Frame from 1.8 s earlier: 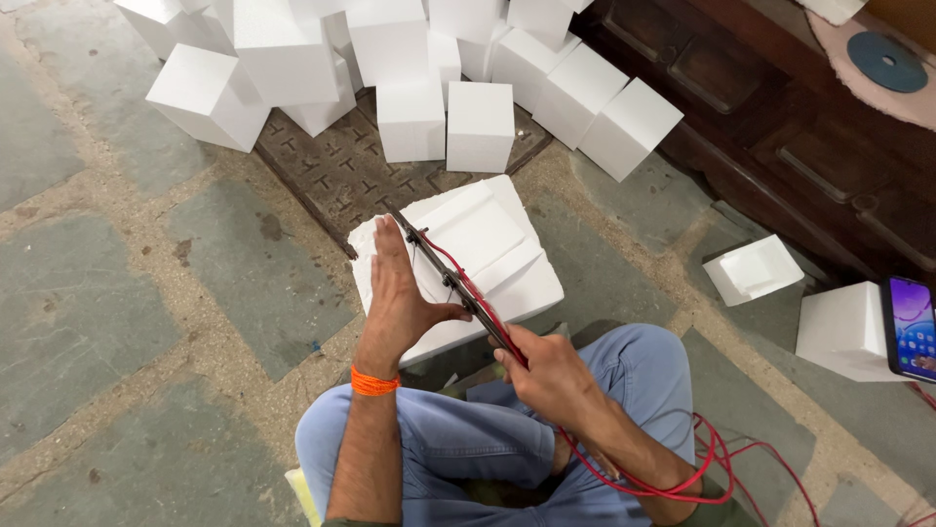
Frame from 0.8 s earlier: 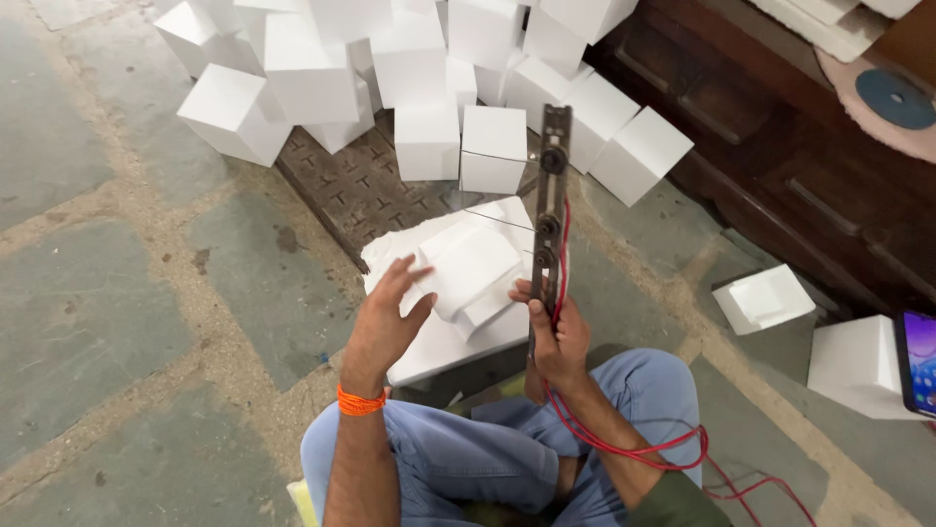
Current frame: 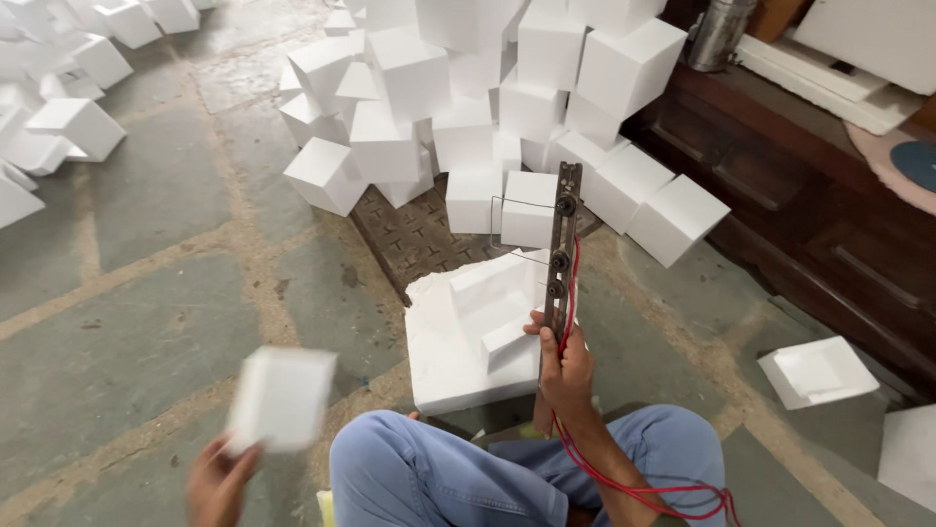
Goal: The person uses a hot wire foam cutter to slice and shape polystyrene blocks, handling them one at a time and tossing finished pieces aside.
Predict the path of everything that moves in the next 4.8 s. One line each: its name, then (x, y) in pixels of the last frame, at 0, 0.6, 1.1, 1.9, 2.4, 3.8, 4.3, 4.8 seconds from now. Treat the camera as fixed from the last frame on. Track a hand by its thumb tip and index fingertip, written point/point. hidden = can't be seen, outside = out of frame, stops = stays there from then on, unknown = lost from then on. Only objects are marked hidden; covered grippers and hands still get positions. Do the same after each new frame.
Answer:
hot wire foam cutter with red cable: (559, 281) (566, 276) (592, 283) (591, 285) (595, 283) (617, 276) (603, 280) (617, 280)
left hand: (278, 435)/(251, 421) (361, 364)/(352, 346) (490, 357)/(475, 313) (480, 349)/(472, 327) (475, 352)/(468, 332) (357, 290)/(353, 275) (491, 273)/(482, 263) (506, 249)/(496, 224)
right hand: (546, 331)/(543, 316) (550, 329)/(548, 313) (565, 333)/(567, 315) (566, 334)/(568, 313) (570, 331)/(569, 320) (589, 325)/(589, 315) (582, 331)/(580, 323) (597, 327)/(593, 319)

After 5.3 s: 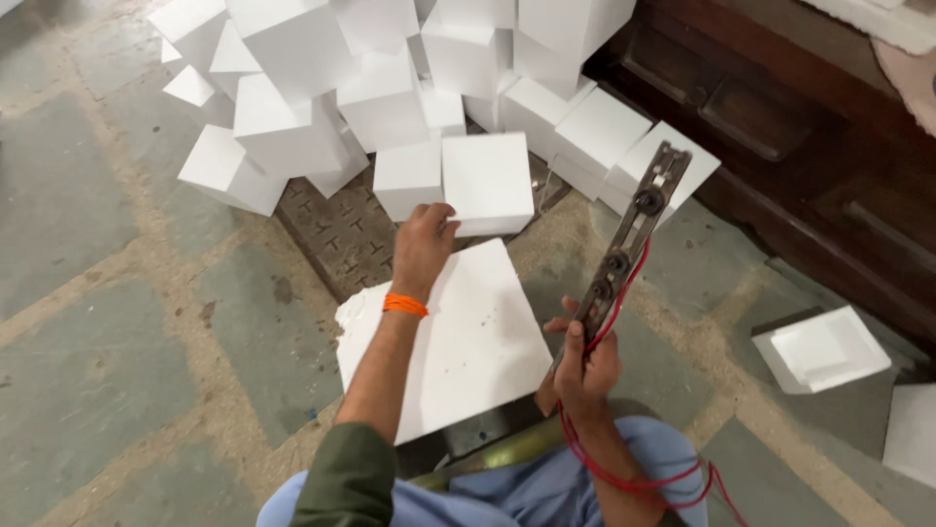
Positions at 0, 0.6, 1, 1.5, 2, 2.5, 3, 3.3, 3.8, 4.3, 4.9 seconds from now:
hot wire foam cutter with red cable: (614, 271) (608, 273) (600, 290) (542, 312) (530, 320) (522, 327) (508, 329) (498, 331) (483, 340) (465, 347) (452, 357)
white foam block: (487, 183) (443, 343) (436, 343) (439, 350) (441, 345) (440, 344) (435, 347) stops
left hand: (454, 221)/(448, 212) (427, 398)/(416, 384) (436, 401)/(367, 303) (448, 416)/(373, 313) stops
right hand: (575, 326)/(576, 312) (571, 334)/(571, 318) (583, 367)/(583, 347) (555, 395)/(557, 371) (551, 397)/(553, 378) (545, 400)/(547, 383) (533, 406)/(538, 398) (527, 413)/(530, 399) (511, 423)/(516, 408) (500, 433)/(501, 409) (490, 443)/(492, 421)

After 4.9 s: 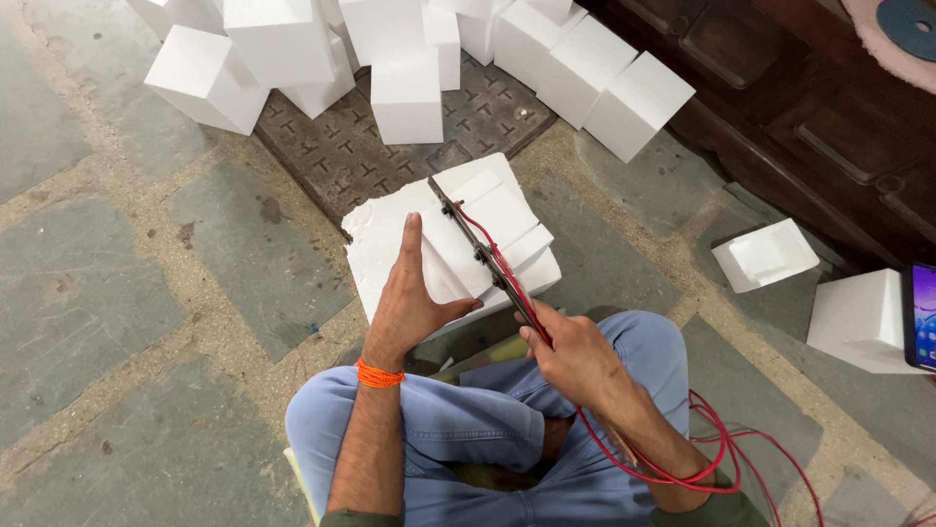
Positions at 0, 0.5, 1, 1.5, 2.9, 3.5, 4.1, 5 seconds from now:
hot wire foam cutter with red cable: (486, 256) (473, 261) (464, 268) (461, 271) (569, 201) (570, 200) (589, 206) (574, 207)
white foam cutout piece: hidden hidden (481, 229) (481, 233) (480, 239) (420, 271) hidden hidden
left hand: (477, 308)/(408, 215) (476, 307)/(406, 212) (478, 306)/(397, 210) (475, 312)/(384, 213) (463, 297)/(431, 268) (389, 321)/(362, 277) outside (514, 298)/(491, 267)
right hand: (526, 330)/(523, 314) (516, 335)/(511, 315) (509, 343)/(501, 312) (510, 346)/(501, 318) (544, 267)/(544, 247) (545, 267)/(546, 252) (548, 270)/(554, 250) (554, 271)/(552, 251)

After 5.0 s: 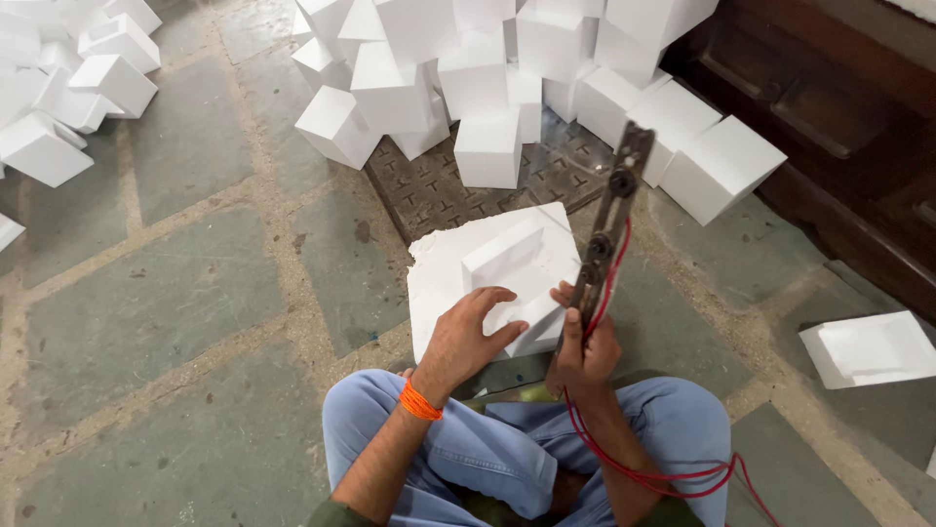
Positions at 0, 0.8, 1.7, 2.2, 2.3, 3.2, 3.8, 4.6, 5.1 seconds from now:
hot wire foam cutter with red cable: (600, 252) (613, 255) (630, 237) (643, 247) (642, 246) (653, 253) (652, 251) (615, 246) (579, 249)
white foam block: (515, 275) (495, 282) (214, 48) hidden hidden hidden hidden hidden hidden
white foam block: (488, 148) (488, 148) (488, 148) (488, 148) (488, 148) (505, 140) (502, 251) (511, 265) (510, 264)
left hand: (525, 326)/(511, 296) (481, 330)/(478, 315) (180, 199)/(196, 167) (459, 165)/(440, 157) (488, 172)/(462, 156) (512, 141)/(459, 132) (491, 307)/(448, 240) (495, 332)/(460, 242) (498, 331)/(455, 239)
right hand: (572, 310)/(575, 291) (587, 313)/(588, 297) (606, 287)/(608, 275) (611, 295)/(614, 282) (613, 296)/(614, 283) (619, 297)/(623, 285) (614, 296)/(619, 282) (618, 323)/(621, 305) (594, 320)/(596, 313)

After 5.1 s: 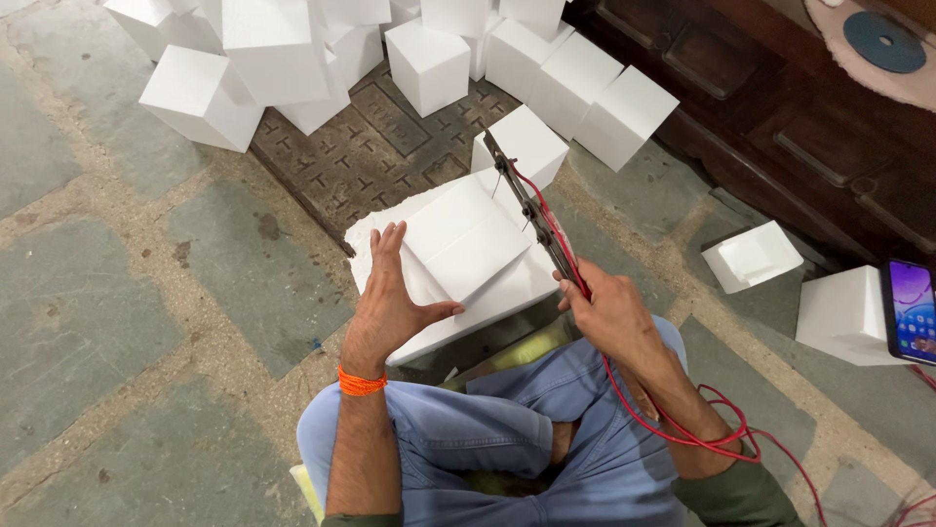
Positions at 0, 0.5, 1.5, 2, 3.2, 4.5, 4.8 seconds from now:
hot wire foam cutter with red cable: (534, 214) (524, 219) (507, 241) (494, 246) (468, 264) (445, 276) (444, 278)
left hand: (464, 313)/(398, 223) (465, 314)/(397, 222) (465, 314)/(397, 222) (465, 316)/(397, 222) (467, 314)/(394, 218) (464, 315)/(381, 217) (463, 317)/(374, 217)
right hand: (563, 282)/(560, 275) (556, 285)/(552, 277) (538, 300)/(536, 284) (527, 311)/(526, 300) (509, 330)/(504, 304) (490, 345)/(482, 323) (491, 346)/(483, 324)

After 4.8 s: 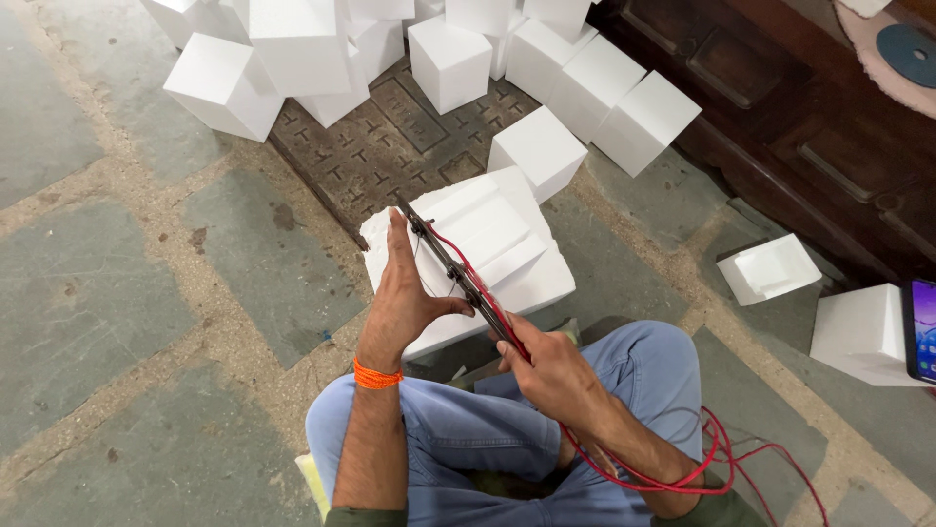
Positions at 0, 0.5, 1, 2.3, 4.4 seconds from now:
hot wire foam cutter with red cable: (458, 274) (489, 244) (534, 200) (559, 215) (628, 194)
white foam block: (483, 247) (473, 255) (473, 255) (473, 255) (319, 226)
white foam cutout piece: (481, 237) (465, 241) (465, 241) (414, 273) hidden
left hand: (474, 314)/(390, 209) (353, 243)/(341, 214) (440, 261)/(378, 216) (375, 329)/(349, 302) (222, 281)/(258, 298)
right hand: (502, 345)/(494, 322) (518, 329)/(505, 307) (532, 270)/(527, 250) (543, 276)/(540, 258) (595, 256)/(599, 239)

